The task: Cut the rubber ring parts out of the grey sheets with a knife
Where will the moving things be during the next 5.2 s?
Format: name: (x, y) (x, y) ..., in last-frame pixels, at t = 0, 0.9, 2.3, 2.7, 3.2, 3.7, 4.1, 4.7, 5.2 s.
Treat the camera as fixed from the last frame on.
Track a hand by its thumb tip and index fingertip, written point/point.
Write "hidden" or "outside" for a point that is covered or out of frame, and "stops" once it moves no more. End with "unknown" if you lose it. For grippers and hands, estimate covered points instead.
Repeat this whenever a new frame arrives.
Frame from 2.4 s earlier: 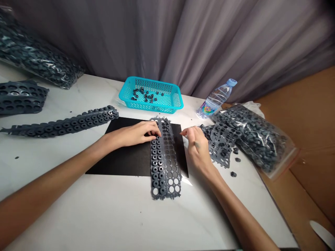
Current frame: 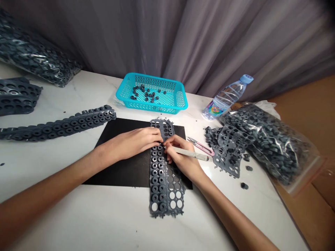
white craft knife: (187, 153) (196, 152) (200, 156) (193, 165) (224, 138) (228, 138) (236, 151) (193, 170) (193, 170)
grey rubber sheet of rings: (165, 166) (165, 167) (165, 168) (165, 168) (165, 168) (164, 167) (163, 146) (161, 140) (161, 139)
small dark rubber ring: hidden (158, 125) (170, 141) hidden hidden hidden hidden hidden hidden
left hand: (160, 143)/(163, 146) (157, 125)/(161, 123) (170, 138)/(177, 142) (171, 139)/(173, 141) (163, 153)/(165, 149) (161, 145)/(161, 149) (159, 126)/(164, 128) (156, 162)/(162, 157) (155, 162)/(160, 165)
right hand: (166, 146)/(165, 147) (175, 137)/(173, 139) (180, 134)/(176, 139) (170, 145)/(167, 141) (219, 134)/(220, 137) (221, 132)/(223, 133) (214, 131)/(212, 132) (167, 161)/(167, 163) (169, 164)/(168, 164)

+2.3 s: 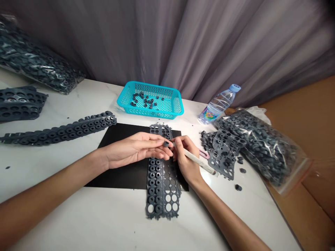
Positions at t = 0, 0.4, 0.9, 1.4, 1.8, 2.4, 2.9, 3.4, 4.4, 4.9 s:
white craft knife: (195, 158) (188, 166) (218, 142) (222, 142) (227, 153) (188, 172) (188, 172) (188, 174) (185, 177) (185, 179)
grey rubber sheet of rings: (162, 169) (162, 169) (162, 169) (161, 169) (160, 149) (158, 144) stops
left hand: (166, 141)/(173, 145) (167, 142)/(169, 144) (160, 156)/(163, 152) (159, 148)/(159, 152) (157, 131)/(162, 132) (154, 165)/(160, 160) (153, 165)/(158, 167) (152, 164)/(160, 166) (148, 163)/(156, 167) (143, 138)/(144, 139)
right hand: (176, 138)/(172, 143) (167, 148)/(164, 144) (213, 138)/(215, 140) (215, 136)/(217, 137) (208, 135)/(206, 136) (164, 164)/(164, 166) (166, 167)/(165, 167) (164, 166)/(164, 167) (163, 168)/(164, 173) (163, 169)/(163, 172)

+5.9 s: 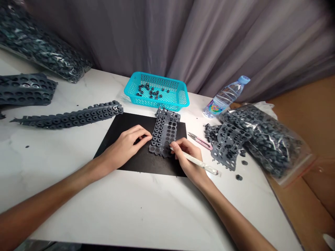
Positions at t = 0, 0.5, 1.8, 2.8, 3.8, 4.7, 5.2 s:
white craft knife: (195, 161) (192, 165) (217, 140) (192, 157) (192, 159) (192, 161) (192, 163)
left hand: (152, 137)/(153, 139) (157, 140)/(159, 129) (162, 149)/(166, 149) (162, 149)/(165, 150) (162, 149)/(165, 149) (161, 149)/(165, 148) (159, 149)/(163, 150)
right hand: (172, 142)/(173, 150) (170, 144)/(167, 146) (215, 129)/(215, 129) (171, 154)/(169, 151) (170, 153)/(169, 151) (170, 153)/(169, 153) (171, 154)/(171, 155)

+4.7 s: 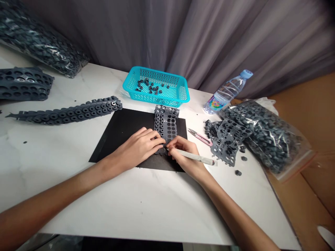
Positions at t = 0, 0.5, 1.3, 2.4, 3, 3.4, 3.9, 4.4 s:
white craft knife: (192, 156) (191, 158) (198, 152) (193, 153) (194, 155) (188, 155) stops
small dark rubber ring: hidden hidden (151, 130) (155, 117) hidden hidden hidden hidden
left hand: (161, 145)/(164, 144) (159, 145)/(162, 146) (150, 127)/(156, 126) (157, 121)/(162, 123) (153, 107)/(156, 107) (157, 145)/(163, 144) stops
right hand: (170, 149)/(169, 149) (171, 150)/(170, 151) (174, 140)/(174, 142) (172, 141)/(172, 144) (172, 147)/(171, 144) (166, 149)/(165, 148) stops

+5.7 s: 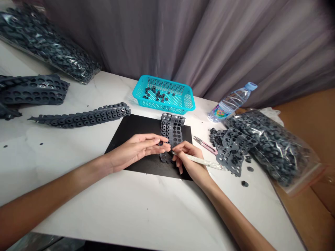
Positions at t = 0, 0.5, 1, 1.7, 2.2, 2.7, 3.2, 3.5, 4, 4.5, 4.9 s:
small dark rubber ring: hidden hidden hidden hidden hidden hidden hidden hidden (161, 130) (166, 141) hidden
left hand: (161, 139)/(168, 140) (160, 140)/(170, 142) (162, 143)/(170, 142) (159, 92)/(166, 87) (168, 149)/(171, 150) (168, 150)/(171, 150) (168, 149)/(169, 149) (166, 131)/(166, 135) (160, 130)/(164, 128) (165, 139)/(169, 140) (157, 88)/(161, 83)

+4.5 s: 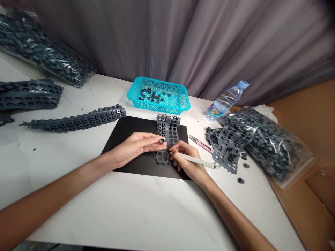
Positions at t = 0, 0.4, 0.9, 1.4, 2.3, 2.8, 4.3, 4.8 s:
white craft knife: (194, 160) (192, 160) (193, 160) (189, 159) (187, 162) (189, 160) (196, 159) (192, 159)
left hand: (160, 140)/(164, 140) (151, 90)/(155, 85) (158, 151)/(165, 147) (158, 150)/(163, 149) (159, 149)/(162, 154) (142, 119)/(146, 119) (164, 151)/(168, 152) (163, 151)/(168, 152)

